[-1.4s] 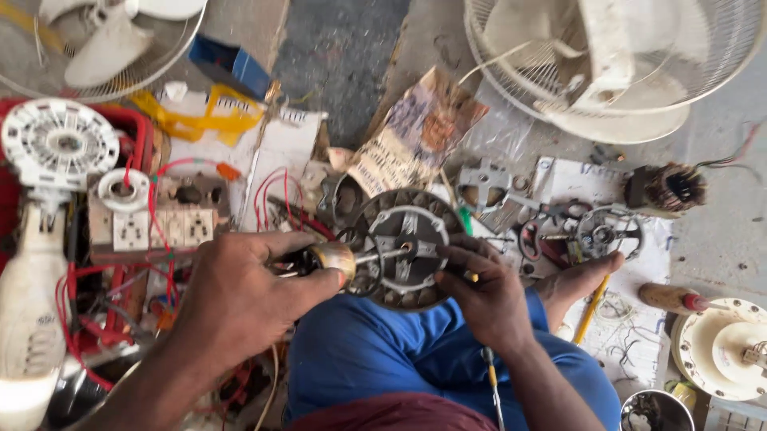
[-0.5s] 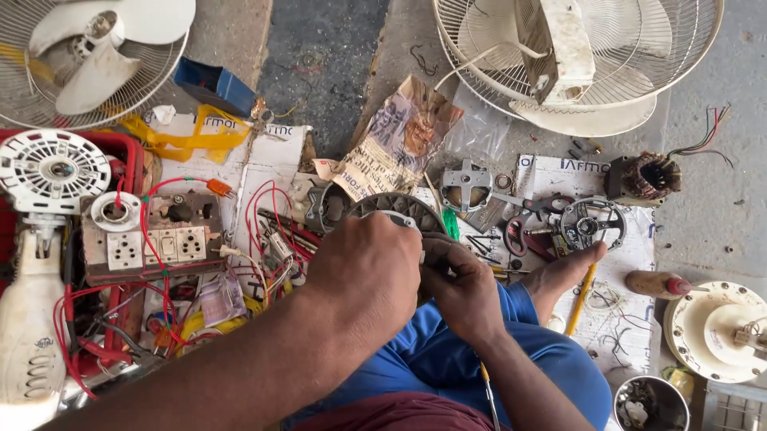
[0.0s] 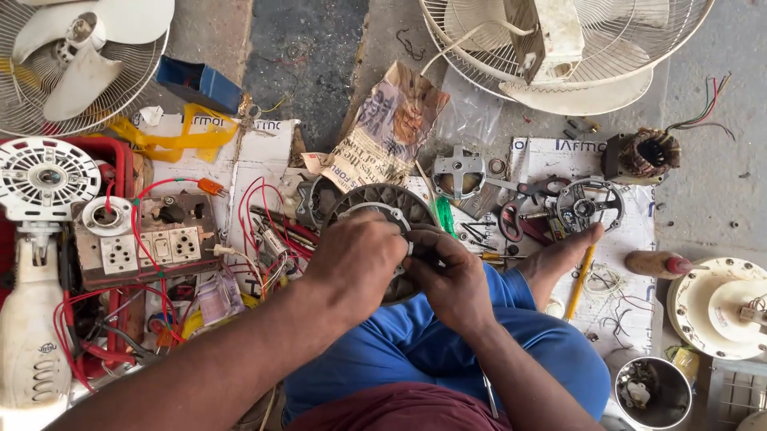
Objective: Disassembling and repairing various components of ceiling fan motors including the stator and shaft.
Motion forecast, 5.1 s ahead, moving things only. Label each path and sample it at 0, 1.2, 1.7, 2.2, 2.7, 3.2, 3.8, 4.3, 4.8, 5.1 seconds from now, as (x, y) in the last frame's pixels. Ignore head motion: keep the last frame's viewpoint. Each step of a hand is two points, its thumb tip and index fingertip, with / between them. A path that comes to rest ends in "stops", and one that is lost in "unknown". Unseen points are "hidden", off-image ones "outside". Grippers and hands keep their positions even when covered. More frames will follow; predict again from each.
motor rotor with steel shaft: hidden (378, 229) (337, 285) (349, 236) (357, 241) (366, 247) (365, 244) (364, 242) (368, 217) (373, 202)
silver motor end cover: (378, 230) (397, 228) (344, 274) (346, 235) (339, 251) (340, 245) (344, 256) (342, 258) (341, 246) (343, 244)
copper-wound stator with coloured wires: (642, 156) (642, 156) (637, 178) (542, 208) (408, 250) (406, 239) (404, 236) (407, 232) (412, 204) (414, 193)
left hand: (380, 255)/(383, 248) (365, 271)/(389, 201) (326, 314)/(285, 242) (372, 272)/(296, 214) (371, 268)/(287, 229) (377, 271)/(299, 223) (372, 271)/(301, 222) (373, 273)/(300, 222) (370, 262)/(298, 209) (379, 256)/(305, 204)
right hand: (406, 262)/(408, 237) (641, 187)/(674, 184) (621, 170)/(651, 165) unknown

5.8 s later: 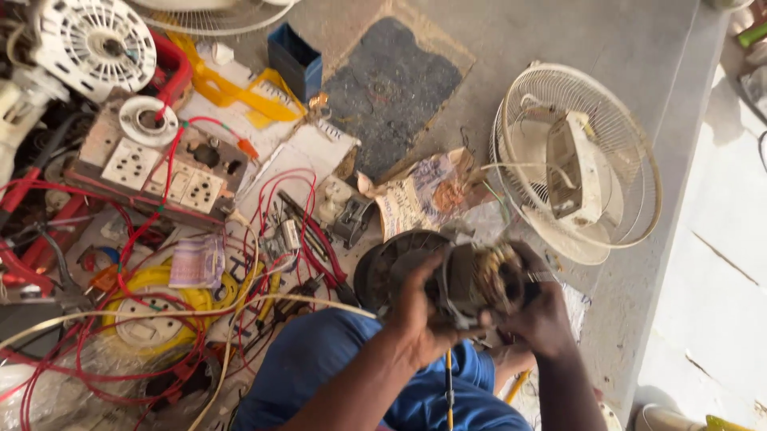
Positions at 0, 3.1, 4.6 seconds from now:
motor rotor with steel shaft: (509, 283) (499, 385) (560, 401)
silver motor end cover: (443, 291) (499, 385) (501, 422)
copper-wound stator with coloured wires: (482, 281) (557, 387) (537, 415)
left hand: (432, 246)/(476, 254) (483, 378)/(525, 323) outside/(530, 360)
right hand: (481, 320)/(507, 244) outside outside/(561, 380)

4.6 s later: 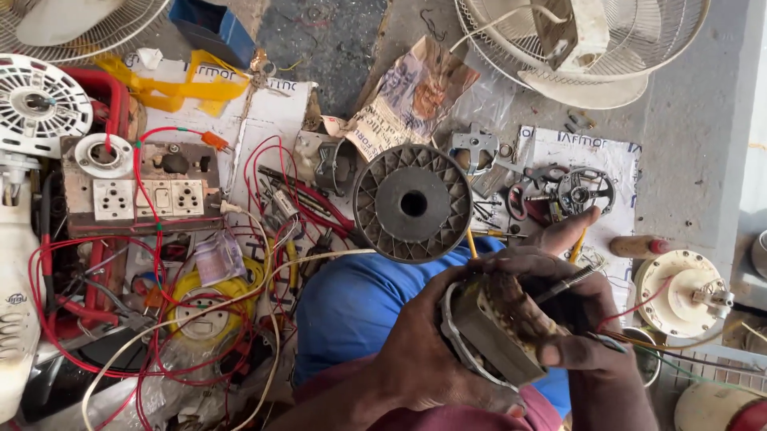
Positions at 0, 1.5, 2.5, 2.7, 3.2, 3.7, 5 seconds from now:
motor rotor with steel shaft: (527, 304) (504, 267) (491, 280) (493, 280) (511, 248) (530, 259) (478, 247)
silver motor end cover: (465, 344) (458, 330) (489, 316) (491, 316) (496, 321) (487, 321) (467, 310)
copper-wound stator with coloured wires: (503, 326) (487, 303) (493, 269) (494, 268) (497, 270) (512, 281) (473, 267)
left hand: (524, 412)/(497, 269) (513, 385)/(514, 283) (482, 298)/(496, 273) (481, 292)/(495, 273) (493, 307)/(497, 261) (507, 352)/(518, 268) (424, 225)/(457, 226)
right hand: (548, 354)/(533, 279) (507, 321)/(484, 254) (485, 266)/(475, 246) (485, 264)/(474, 244) (493, 285)/(487, 225) (538, 318)/(507, 228) (478, 354)/(512, 228)

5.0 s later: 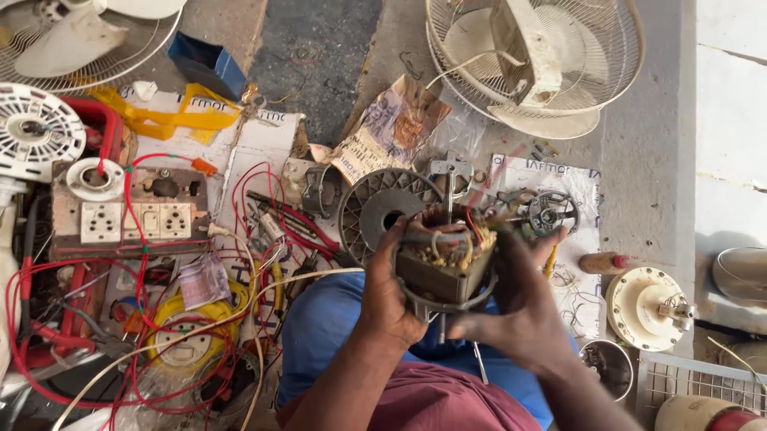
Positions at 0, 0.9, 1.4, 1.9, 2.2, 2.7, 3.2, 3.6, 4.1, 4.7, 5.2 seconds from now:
motor rotor with steel shaft: (447, 239) (462, 228) (470, 232) (477, 229) (483, 228) (495, 228) (492, 193) (455, 157) (411, 210) (411, 226) (406, 208)
silver motor end cover: (441, 300) (433, 286) (448, 301) (452, 295) (451, 292) (464, 291) (439, 230) (422, 207) (386, 200) (396, 188) (386, 193)
copper-wound stator with coloured wires: (445, 260) (450, 251) (458, 259) (464, 253) (468, 253) (481, 253) (472, 205) (441, 174) (408, 210) (406, 220) (401, 209)
left hand: (398, 223)/(429, 223) (449, 280)/(440, 240) (507, 334)/(449, 241) (504, 321)/(472, 237) (504, 330)/(470, 228) (519, 327)/(467, 230) (477, 280)/(452, 171) (428, 244)/(406, 182) (372, 236)/(383, 188) (371, 223)/(387, 180) (372, 223)/(385, 188)
right hand: (450, 335)/(477, 221) (461, 255)/(447, 205) (471, 258)/(450, 208) (472, 256)/(455, 207) (475, 268)/(464, 204) (494, 263)/(477, 200) (473, 229)/(489, 154) (412, 201)/(445, 131) (380, 241)/(431, 168) (372, 248)/(433, 189) (378, 250)/(422, 168)

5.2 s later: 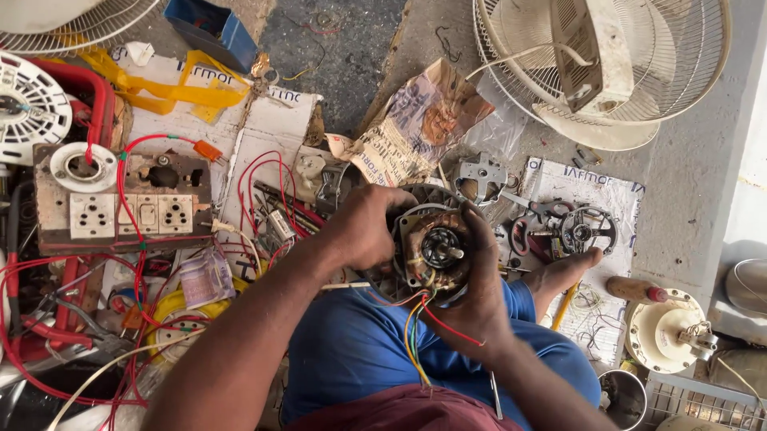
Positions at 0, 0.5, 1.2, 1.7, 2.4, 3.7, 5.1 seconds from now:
silver motor end cover: (419, 227) (423, 239) (440, 257) (440, 268) (422, 277) (418, 263) (413, 260)
copper-wound stator with coloured wires: (435, 248) (449, 247) (447, 260) (445, 261) (440, 255) (448, 246) (439, 254)
left hand: (397, 255)/(415, 214) (435, 319)/(416, 280) (428, 263)/(426, 234) (424, 256)/(428, 242) (417, 287)/(423, 270) (422, 283)/(424, 270) (409, 283)/(415, 265)
right hand: (405, 299)/(470, 212) (464, 294)/(465, 202) (462, 316)/(480, 274) (467, 327)/(482, 223) (427, 290)/(445, 211) (419, 246)/(449, 222) (450, 255)/(471, 279)

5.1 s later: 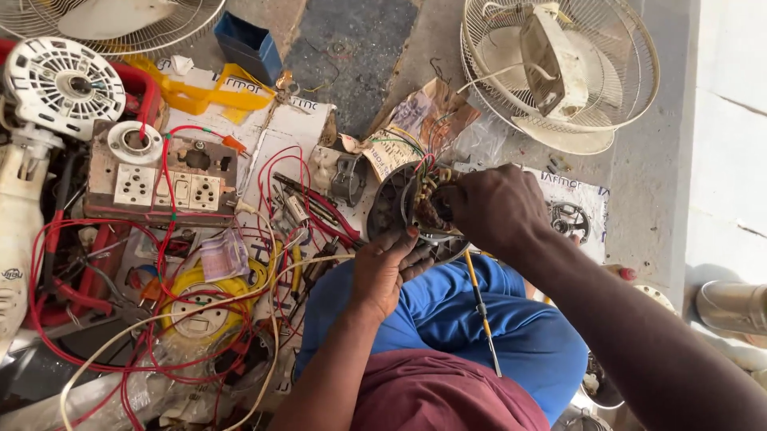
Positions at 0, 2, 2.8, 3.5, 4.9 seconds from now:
motor rotor with steel shaft: (441, 206) (428, 257) (448, 286) (465, 191) (430, 280)
silver motor end cover: (417, 210) (451, 214) (466, 227) (472, 236) (424, 230)
copper-wound stator with coloured wires: (439, 204) (454, 243) (472, 275) (487, 197) (429, 262)
left hand: (412, 235)/(416, 226) (437, 279)/(428, 267) (484, 270)/(460, 249) (463, 167)/(459, 189) (361, 187)/(332, 182)
right hand: (449, 191)/(467, 216) (511, 257)/(494, 227) (514, 284)/(481, 243) (538, 178)/(511, 198) (540, 300)/(535, 297)

